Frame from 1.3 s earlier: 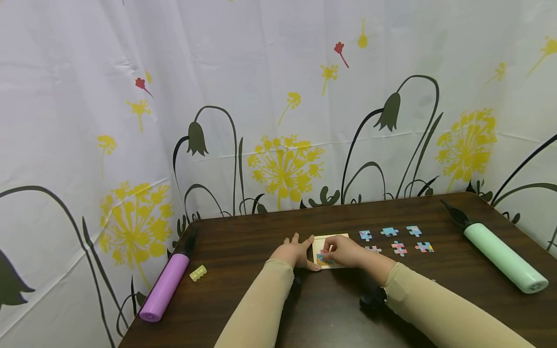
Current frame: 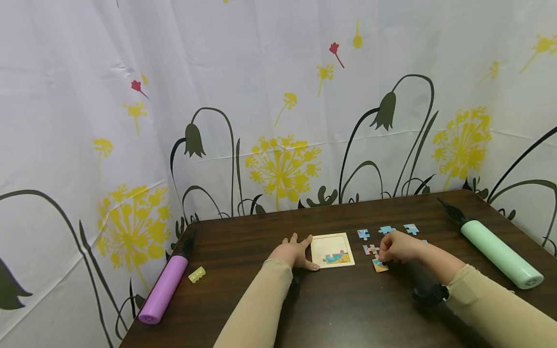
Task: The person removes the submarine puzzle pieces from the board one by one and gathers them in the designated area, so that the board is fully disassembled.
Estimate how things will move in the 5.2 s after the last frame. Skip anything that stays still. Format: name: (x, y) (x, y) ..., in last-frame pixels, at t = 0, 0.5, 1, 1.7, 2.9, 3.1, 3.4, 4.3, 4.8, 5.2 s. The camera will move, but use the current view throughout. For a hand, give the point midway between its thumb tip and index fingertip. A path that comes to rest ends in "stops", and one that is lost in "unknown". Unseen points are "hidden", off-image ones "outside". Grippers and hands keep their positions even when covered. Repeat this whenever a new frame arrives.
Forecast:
teal edge puzzle piece: (332, 258) (332, 258) (332, 258) (332, 258) (332, 257) (334, 253) (347, 246) (405, 263) stops
right hand: (368, 258) (366, 260) (352, 249) (324, 255) (325, 252) (327, 249) (340, 239) (393, 255) (396, 257) (379, 248)

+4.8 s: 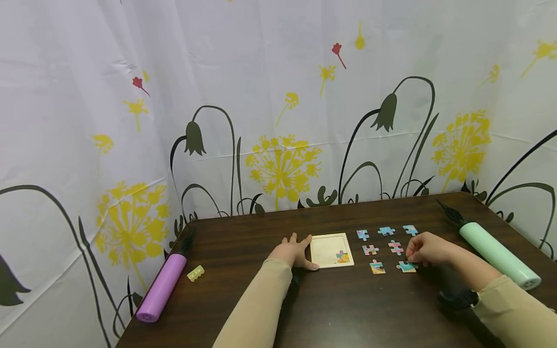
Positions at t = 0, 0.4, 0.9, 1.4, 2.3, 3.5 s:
right hand: (395, 257) (378, 248) (344, 250) (331, 254) (331, 249) unknown

